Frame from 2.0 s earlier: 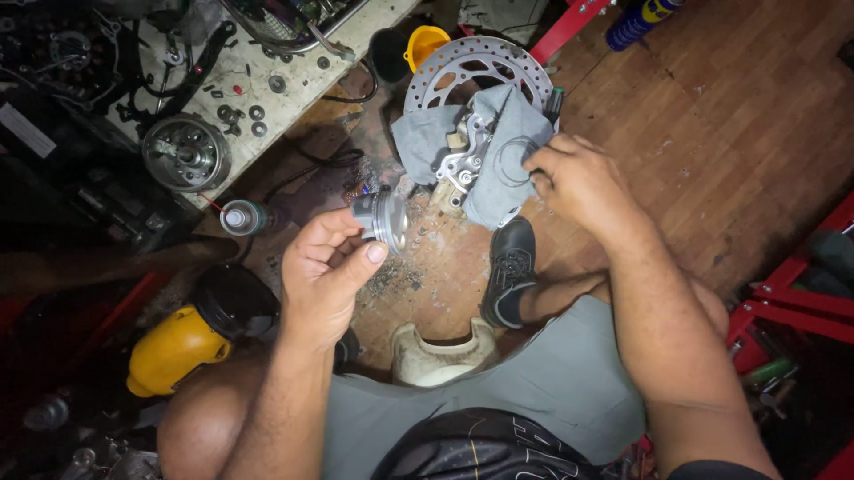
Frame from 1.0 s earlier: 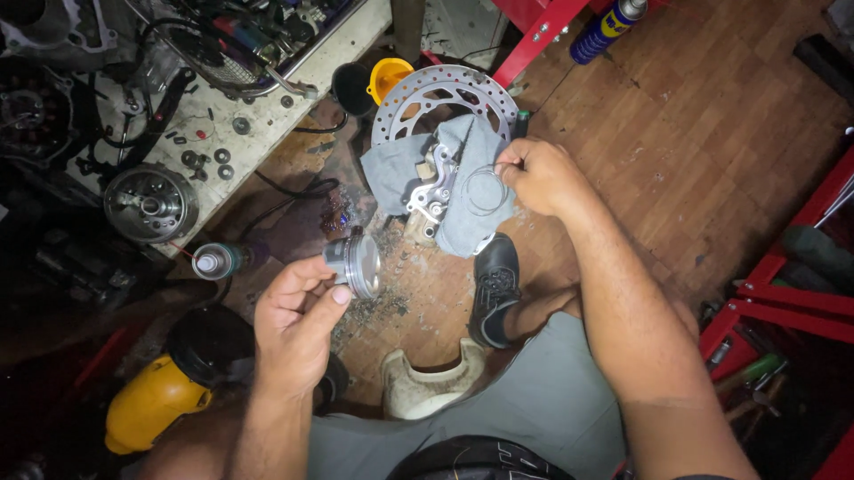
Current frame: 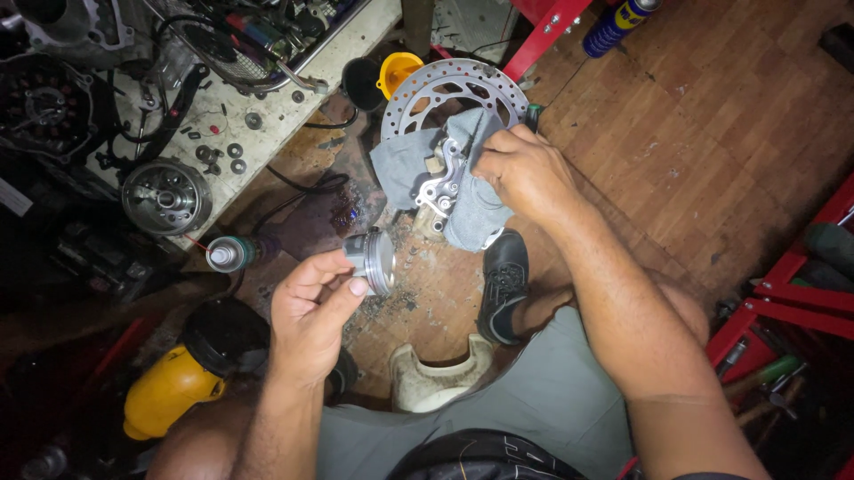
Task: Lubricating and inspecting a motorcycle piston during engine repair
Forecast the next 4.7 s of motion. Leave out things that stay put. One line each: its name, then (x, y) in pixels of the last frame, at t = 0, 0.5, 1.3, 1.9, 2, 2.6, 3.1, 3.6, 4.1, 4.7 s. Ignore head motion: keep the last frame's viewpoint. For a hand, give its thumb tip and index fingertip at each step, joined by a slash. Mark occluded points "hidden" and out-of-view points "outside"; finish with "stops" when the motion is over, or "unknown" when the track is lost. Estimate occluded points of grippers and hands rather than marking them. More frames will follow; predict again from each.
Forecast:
silver piston: (371, 261) (373, 261) (372, 262) (368, 261) (371, 255) (366, 238) (377, 240) (394, 229) (394, 231) (364, 241)
thin silver piston ring: (493, 187) (491, 187) (496, 190) (492, 167) (489, 166) (394, 212) (400, 193) (423, 179) (416, 184) (391, 257)
left hand: (363, 284)/(355, 258) (363, 284)/(356, 258) (363, 284)/(355, 258) (356, 280)/(348, 254) (355, 277)/(346, 251) (360, 247)/(333, 233) (356, 247)/(359, 243) (385, 262)/(381, 228) (397, 257)/(381, 231) (370, 262)/(368, 265)
right hand: (476, 173)/(487, 178) (477, 170)/(493, 174) (504, 174)/(506, 163) (513, 160)/(505, 147) (513, 155)/(505, 143) (428, 219)/(427, 209) (431, 190)/(433, 189) (450, 180)/(452, 179) (446, 186)/(446, 185) (413, 236)/(408, 229)

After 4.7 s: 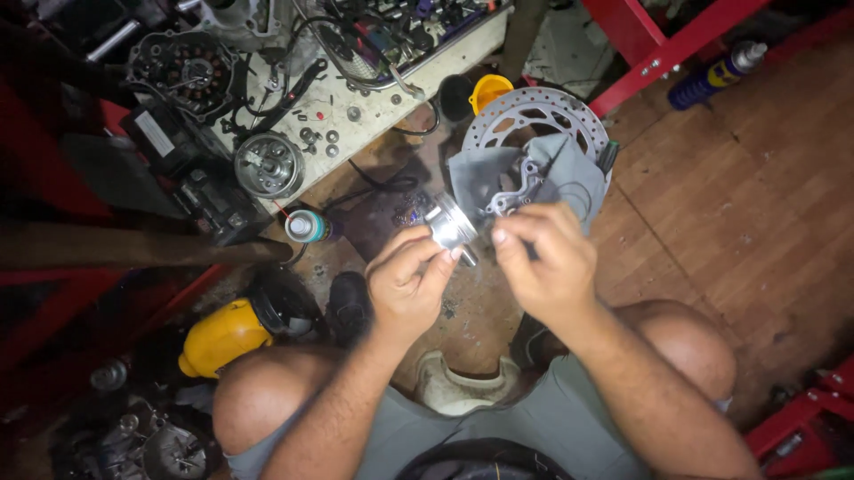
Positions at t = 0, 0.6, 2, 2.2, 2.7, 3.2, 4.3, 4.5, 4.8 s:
silver piston: (451, 225) (442, 227) (447, 232) (448, 233) (445, 239) (450, 241) (465, 259) stops
thin silver piston ring: (486, 236) (460, 240) (463, 232) (464, 234) (460, 239) (465, 238) (481, 254) stops
left hand: (452, 246)/(450, 247) (446, 252)/(442, 257) (452, 268)/(436, 242) (448, 267)/(433, 240) (443, 265)/(431, 241) (461, 268)/(441, 257) (468, 288)/(455, 281) stops
right hand: (498, 228)/(495, 221) (471, 245)/(466, 244) (479, 241)/(488, 206) (477, 224)/(472, 196) (473, 224)/(475, 207) (474, 253)/(464, 202) (474, 286)/(474, 224) (469, 290)/(471, 224) (465, 293)/(467, 225)

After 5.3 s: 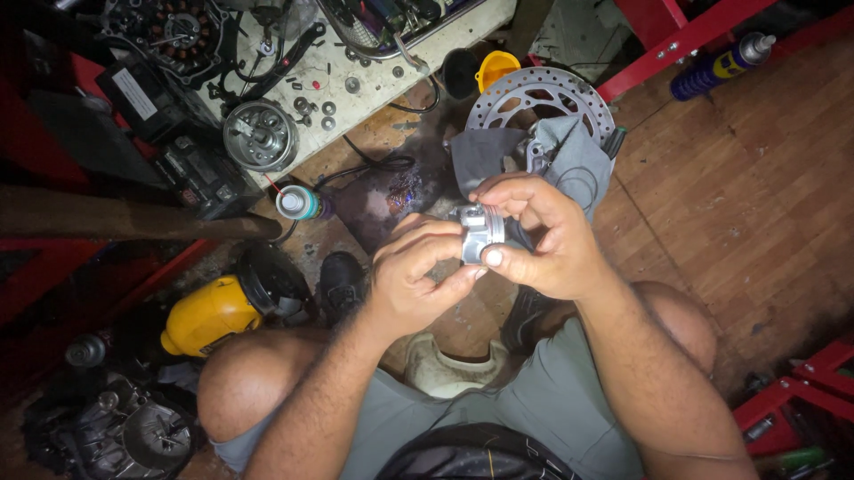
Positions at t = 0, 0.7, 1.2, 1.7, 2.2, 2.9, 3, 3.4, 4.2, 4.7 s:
silver piston: (480, 233) (473, 234) (478, 236) (477, 235) (479, 241) (460, 232) (456, 231) (457, 228) (443, 221) (440, 221)
left hand: (485, 263)/(475, 254) (483, 267)/(466, 244) (482, 281)/(467, 249) (479, 280)/(468, 243) (485, 277)/(467, 256) (454, 272)/(445, 242) (446, 269)/(438, 240) (440, 265)/(433, 239) (410, 250)/(411, 231) (407, 256)/(411, 235)
right hand: (486, 259)/(485, 199) (489, 274)/(490, 199) (492, 270)/(497, 200) (494, 270)/(497, 197) (493, 273)/(496, 204) (504, 260)/(511, 185) (508, 249)/(514, 187) (554, 198)/(551, 197) (607, 176)/(603, 172) (641, 144)/(651, 147)

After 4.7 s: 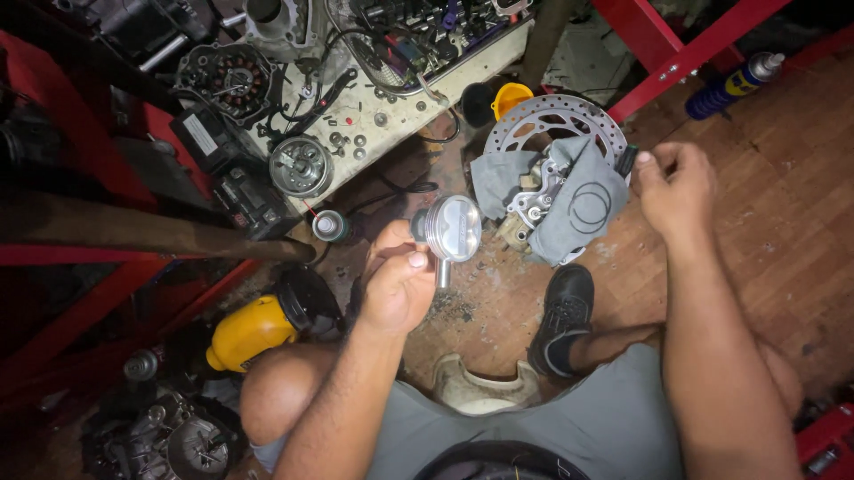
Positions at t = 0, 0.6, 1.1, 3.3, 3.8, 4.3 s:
silver piston: (448, 228) (470, 223) (459, 243) (400, 212) (392, 203) (392, 202)
oil bottle with red nozzle: hidden hidden hidden hidden (640, 132) (496, 251)
left hand: (420, 259)/(423, 241) (447, 269)/(452, 247) (419, 255)/(425, 243) (380, 212)/(365, 195) (379, 217)/(352, 199) (397, 221)/(357, 205)
right hand: (642, 158)/(653, 160) (479, 273)/(483, 262) (487, 261)/(483, 249) outside (623, 163)/(655, 110) (511, 258)/(517, 235)

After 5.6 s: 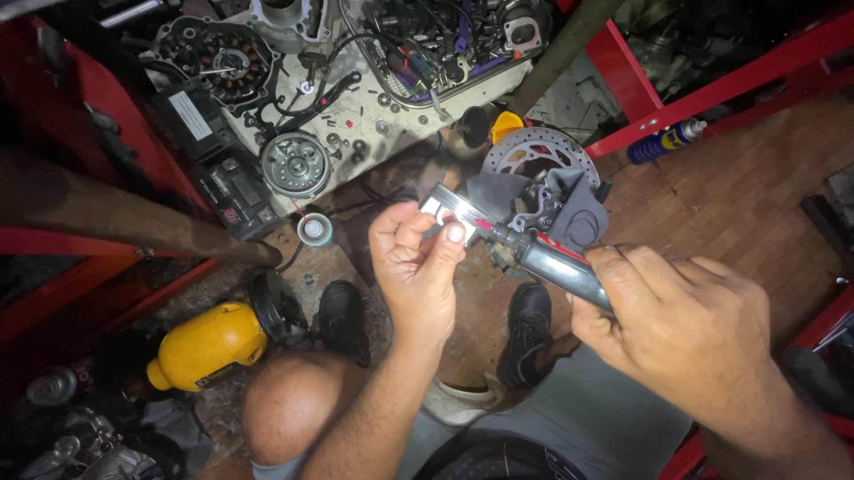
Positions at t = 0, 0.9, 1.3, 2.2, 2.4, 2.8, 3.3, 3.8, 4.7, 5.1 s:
silver piston: (451, 213) (456, 215) (457, 214) (450, 214) (452, 215) (452, 216) (452, 216) (447, 205) (457, 203) (479, 217)
oil bottle with red nozzle: (568, 272) (562, 269) (561, 270) (596, 275) (594, 275) (595, 274) (591, 276) (665, 159) hidden hidden
left hand: (455, 232)/(411, 212) (455, 231)/(414, 210) (439, 226)/(415, 205) (423, 228)/(411, 202) (424, 229)/(413, 202) (425, 229)/(413, 202) (424, 229)/(413, 202) (422, 224)/(405, 190) (435, 215)/(414, 176) (465, 232)/(442, 191)
right hand: (589, 276)/(595, 259) (579, 278)/(595, 259) (577, 285)/(586, 255) (615, 290)/(624, 263) (615, 291)/(622, 265) (616, 287)/(623, 265) (608, 293)/(621, 266) (662, 203)/(686, 157) (638, 72)/(633, 93) (606, 212)/(603, 204)

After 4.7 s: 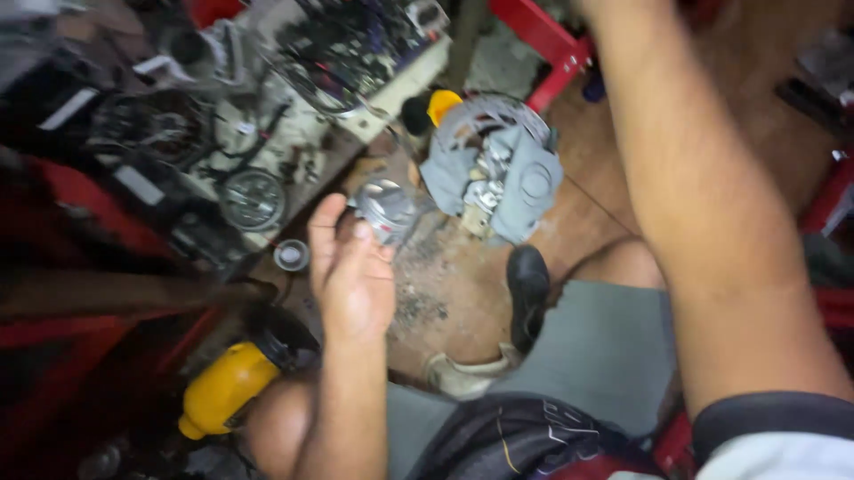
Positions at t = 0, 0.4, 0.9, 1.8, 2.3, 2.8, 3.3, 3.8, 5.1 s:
silver piston: (384, 211) (414, 217) (439, 217) (430, 213) (425, 206) (415, 200) (416, 198) (414, 202) (473, 234)
dark piston ring: (536, 179) (536, 179) (536, 179) (536, 149) (476, 236) (425, 271) (425, 264) (421, 265) (461, 246)
left hand: (365, 228)/(337, 197) (401, 235)/(370, 203) (426, 228)/(402, 200) (419, 227)/(391, 201) (419, 230)/(378, 192) (423, 236)/(366, 192) (424, 233)/(368, 191) (424, 232)/(368, 193) (464, 243)/(438, 200)
right hand: (515, 36)/(520, 57) (556, 171)/(552, 164) (544, 169)/(537, 161) (564, 144)/(557, 136) (504, 227)/(504, 217) (455, 273)/(463, 275) (455, 268)/(459, 273) (452, 270)/(456, 279) (487, 207)/(487, 196)

